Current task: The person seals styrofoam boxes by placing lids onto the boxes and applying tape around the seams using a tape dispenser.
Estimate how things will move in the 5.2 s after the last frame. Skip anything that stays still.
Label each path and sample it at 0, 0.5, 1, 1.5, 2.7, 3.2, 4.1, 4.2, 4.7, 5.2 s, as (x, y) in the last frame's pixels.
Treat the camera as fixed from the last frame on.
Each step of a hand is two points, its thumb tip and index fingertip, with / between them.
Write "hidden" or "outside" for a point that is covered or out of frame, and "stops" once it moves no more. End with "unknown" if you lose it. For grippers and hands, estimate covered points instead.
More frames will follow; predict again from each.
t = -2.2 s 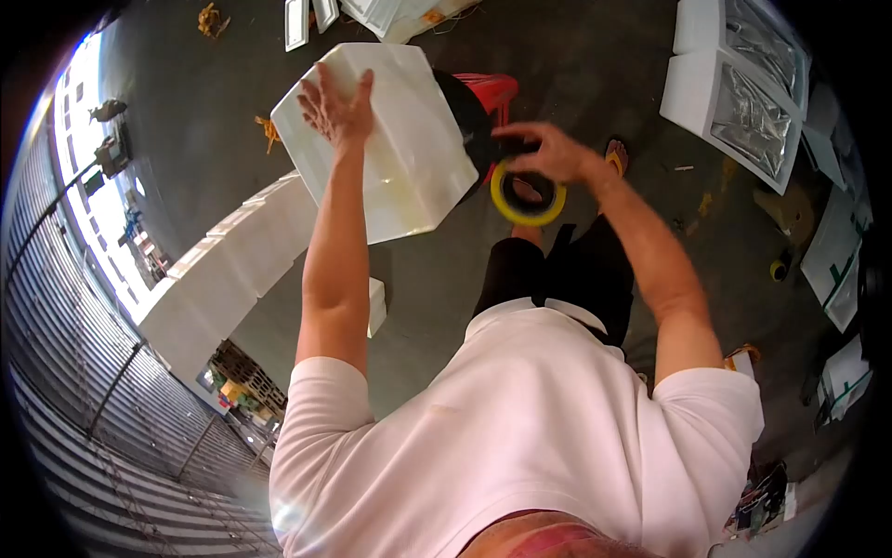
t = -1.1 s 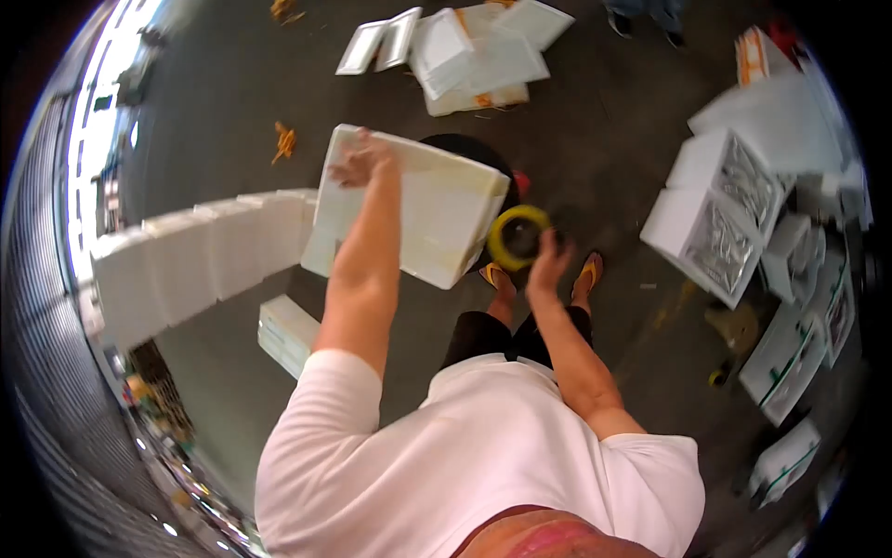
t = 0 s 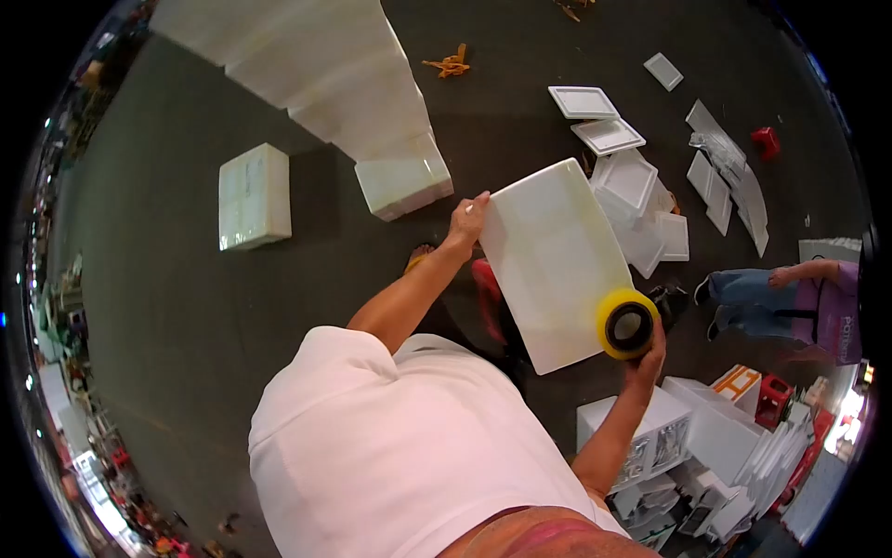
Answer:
tape dispenser with yellow tape roll: (633, 321) (443, 229) (440, 193) (434, 181) (464, 528) (613, 507) (654, 447) (659, 448) (630, 443) (667, 483)
taped white styrofoam box: (557, 265) (428, 184) (403, 148) (396, 163) hidden (437, 203) stops
foil-lined white styrofoam box: (617, 439) (617, 439) (617, 439) (617, 439) (617, 439) (617, 439) (615, 393) (618, 400) (587, 366) (587, 366)
white styrofoam lid: hidden hidden hidden hidden hidden hidden (806, 405) (806, 405) (806, 405) (702, 366)
left hand: (485, 193)/(490, 212) (441, 110)/(427, 116) (405, 159)/(407, 135) (367, 185)/(370, 193) (580, 416)/(577, 410) (622, 446)/(625, 431) (575, 391)/(569, 384) (573, 395)/(566, 391) (628, 360)/(608, 325) (663, 367)/(660, 356)
right hand: (663, 320)/(649, 306) (465, 230)/(454, 222) (458, 186)/(452, 192) (444, 176)/(459, 185) (466, 539)/(465, 529) (617, 514)/(611, 510) (667, 449)/(661, 433) (672, 451)/(664, 433) (644, 446)/(636, 436) (677, 494)/(676, 480)

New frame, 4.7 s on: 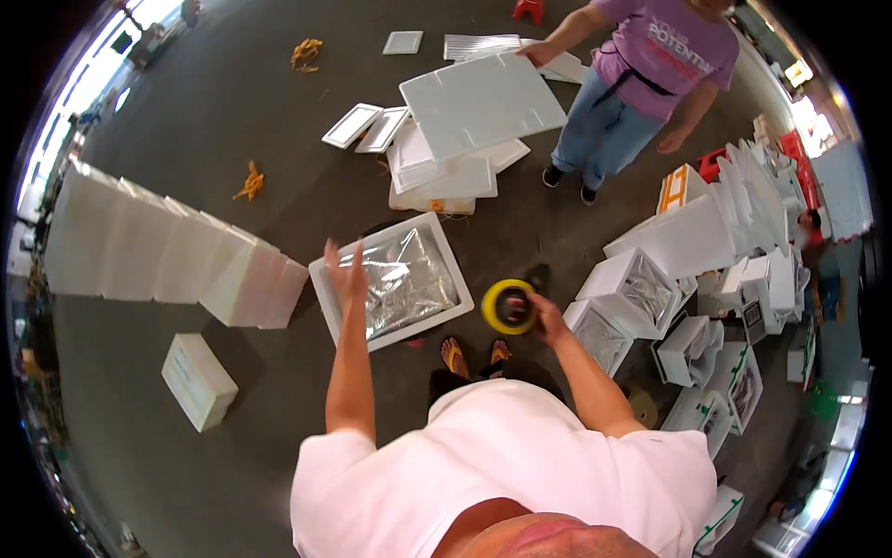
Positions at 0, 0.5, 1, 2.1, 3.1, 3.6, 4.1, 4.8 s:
tape dispenser with yellow tape roll: (513, 304) (610, 298) (447, 295) (500, 337) (500, 303) (492, 368) (492, 268) (451, 246)
foil-lined white styrofoam box: (393, 282) (393, 282) (393, 282) (398, 297) (409, 291) (420, 283) (419, 266) (393, 267)
white styrofoam lid: (482, 105) (446, 166) (384, 296) (412, 300) (433, 285) (428, 264) (448, 255) (409, 252)
round black turntable: hidden hidden hidden (440, 302) (445, 284) (448, 277) (412, 322) (441, 296)
left hand: (360, 243)/(333, 240) (385, 211)/(383, 208) (333, 338)/(329, 330) (424, 334)/(429, 294) (470, 292)/(472, 267) (457, 214)/(436, 203) (450, 285)/(453, 251) (425, 272)/(425, 248)
right hand: (530, 292)/(515, 292) (636, 294)/(621, 284) (450, 275)/(445, 267) (518, 325)/(503, 322) (502, 283)/(495, 267) (490, 357)/(483, 335) (499, 250)/(496, 237) (453, 229)/(450, 216)

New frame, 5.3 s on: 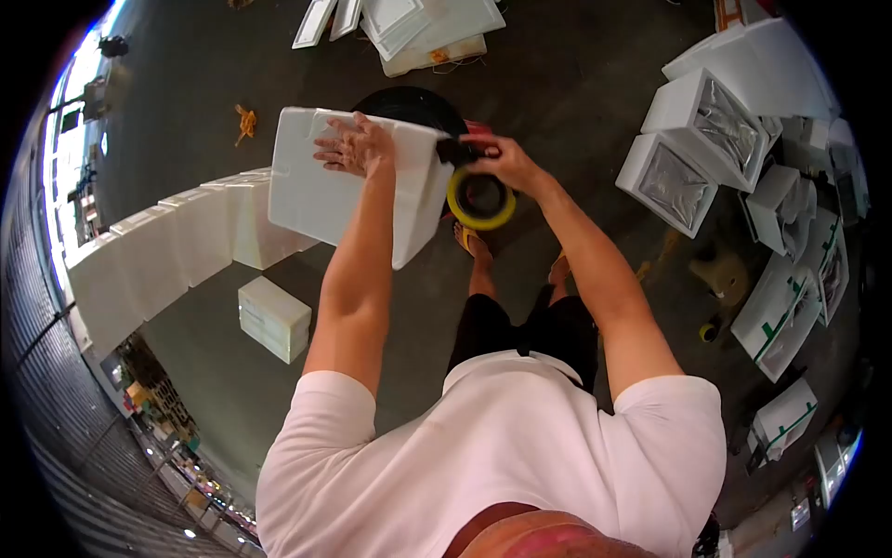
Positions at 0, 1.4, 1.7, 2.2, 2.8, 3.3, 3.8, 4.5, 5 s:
tape dispenser with yellow tape roll: (478, 190) (469, 229) (549, 169) (521, 175) (499, 141) (492, 220) (507, 221) (519, 152) (491, 133)
foil-lined white styrofoam box: (376, 187) (403, 189) (424, 182) (423, 166) (432, 137) (380, 161) (419, 168) (410, 178) (387, 174)
white styrofoam lid: (341, 181) (374, 178) (395, 175) (388, 159) (391, 129) (333, 144) (369, 166) (376, 169) (382, 171)
round black turntable: (410, 112) (442, 106) (471, 125) (483, 156) (461, 201) (447, 144) (465, 124) (465, 118) (446, 178)
left hand: (360, 112)/(333, 113) (400, 108)/(362, 99) (450, 187)/(450, 137) (449, 131)/(420, 92) (416, 208)/(443, 162) (365, 79)/(309, 87) (432, 137)/(388, 101) (388, 74)/(335, 97) (310, 100)/(309, 113)
right hand: (469, 168)/(458, 143) (493, 213)/(514, 198) (555, 148)/(551, 131) (515, 163)/(503, 143) (495, 124)/(488, 107) (482, 203)/(473, 178) (499, 205)/(493, 178) (528, 146)/(533, 144) (522, 132)/(502, 119)

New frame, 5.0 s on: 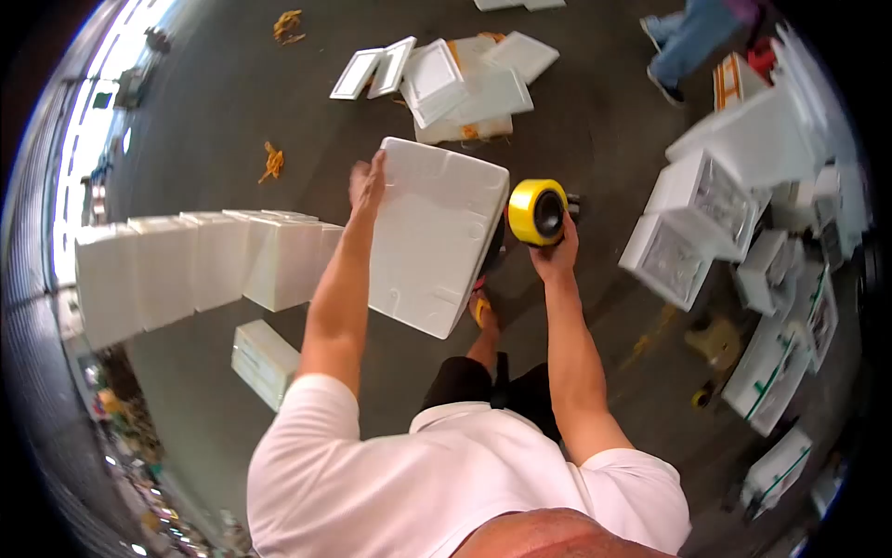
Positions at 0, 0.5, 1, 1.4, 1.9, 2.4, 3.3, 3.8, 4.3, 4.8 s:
tape dispenser with yellow tape roll: (541, 212) (474, 260) (505, 321) (579, 259) (517, 213) (521, 278) (529, 223) (519, 276) (496, 292) (488, 255)
foil-lined white styrofoam box: (438, 237) (366, 242) (397, 231) (389, 242) (445, 205) (419, 221) (479, 216) (431, 209) (384, 223) (403, 225)
white styrofoam lid: (433, 234) (295, 202) (366, 158) (372, 159) (381, 159) hidden hidden hidden (427, 185) hidden
round black turntable: (493, 248) (353, 335) (353, 335) (470, 264) (510, 216) (507, 205) (530, 237) (531, 220) (490, 214) (499, 191)
left hand: (381, 151)/(371, 164) (290, 239)/(313, 238) (315, 186)/(323, 198) (435, 165)/(399, 121) (449, 223)/(474, 184) (400, 149)/(377, 135) (459, 246)/(483, 209) (405, 113)/(373, 122) (318, 142)/(303, 170) (346, 151)/(322, 145)
right hand: (568, 213)/(550, 201) (507, 251)/(481, 226) (530, 304)/(514, 294) (597, 238)/(601, 216) (510, 195)/(504, 180) (513, 262)/(503, 242) (525, 206)/(516, 189) (514, 261)/(509, 242) (492, 289)/(479, 272) (504, 236)/(515, 226)

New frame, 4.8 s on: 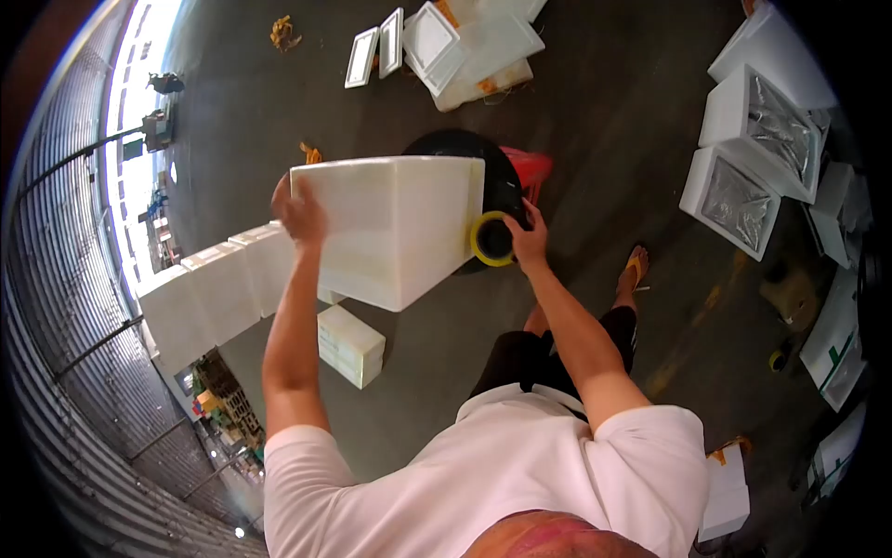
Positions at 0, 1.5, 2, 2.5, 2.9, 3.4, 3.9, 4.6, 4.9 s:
tape dispenser with yellow tape roll: (498, 234) (515, 214) (535, 253) (460, 328) (464, 225) (330, 151) (434, 245) (553, 218) (573, 222)
foil-lined white styrofoam box: (390, 227) (405, 235) (388, 225) (388, 204) (376, 218) (361, 216) (346, 227) (430, 232) (440, 221)
white styrofoam lid: hidden hidden (427, 247) (429, 255) (409, 258) (417, 262) (439, 271) (477, 287) hidden
round black turntable: (467, 174) (453, 162) (471, 240) (474, 208) (443, 193) (411, 262) (411, 262) (490, 174) (479, 151)
left hand: (307, 177)/(290, 176) (371, 159)/(333, 132) (433, 173)/(410, 139) (357, 123)/(324, 131) (321, 129)/(296, 150) (275, 233)/(307, 216) (340, 298)/(346, 288) (483, 267)/(491, 232) (487, 197)/(473, 166)
right hand: (511, 210)/(525, 195) (504, 192)/(486, 167) (526, 230)/(508, 197) (439, 306)/(432, 271) (478, 219)/(516, 204) (326, 122)/(326, 119) (445, 209)/(428, 212) (545, 202)/(539, 179) (561, 210)/(549, 187)

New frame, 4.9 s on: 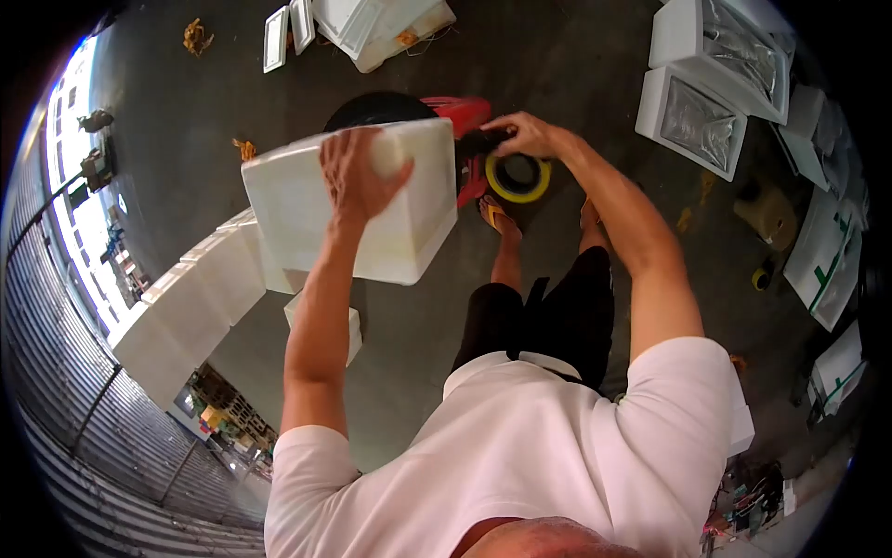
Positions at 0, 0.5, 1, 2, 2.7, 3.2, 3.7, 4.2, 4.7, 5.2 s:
tape dispenser with yellow tape roll: (513, 166) (474, 143) (469, 133) (504, 221) (497, 172) (503, 210) (423, 156) (420, 143) (399, 142) (506, 257)
foil-lined white styrofoam box: (355, 199) (346, 187) (353, 183) (358, 196) (340, 210) (328, 195) (327, 190) (329, 194) (325, 207) (336, 200)
white styrofoam lid: hidden hidden hidden (413, 241) (354, 137) (401, 158) hidden hidden hidden (376, 156)
round black turntable: (383, 112) (431, 156) (406, 102) (414, 125) (371, 115) (384, 154) (398, 195) (411, 234) (422, 196) (389, 132)
left hand: (403, 160)/(380, 130) (338, 100)/(313, 83) (400, 257)/(419, 220) (271, 121)/(259, 138) (375, 183)/(332, 135) (375, 136)/(308, 112) (361, 191)/(320, 152) (386, 255)/(379, 197) (339, 146)/(278, 128) (321, 140)/(273, 135)
right hand: (497, 155)/(480, 132) (467, 130)/(456, 105) (451, 121)/(439, 100) (494, 227)/(474, 201) (511, 142)/(513, 121) (487, 198)/(462, 164) (401, 142)/(383, 115) (398, 130)/(387, 105) (375, 124)/(368, 104) (493, 247)/(467, 217)

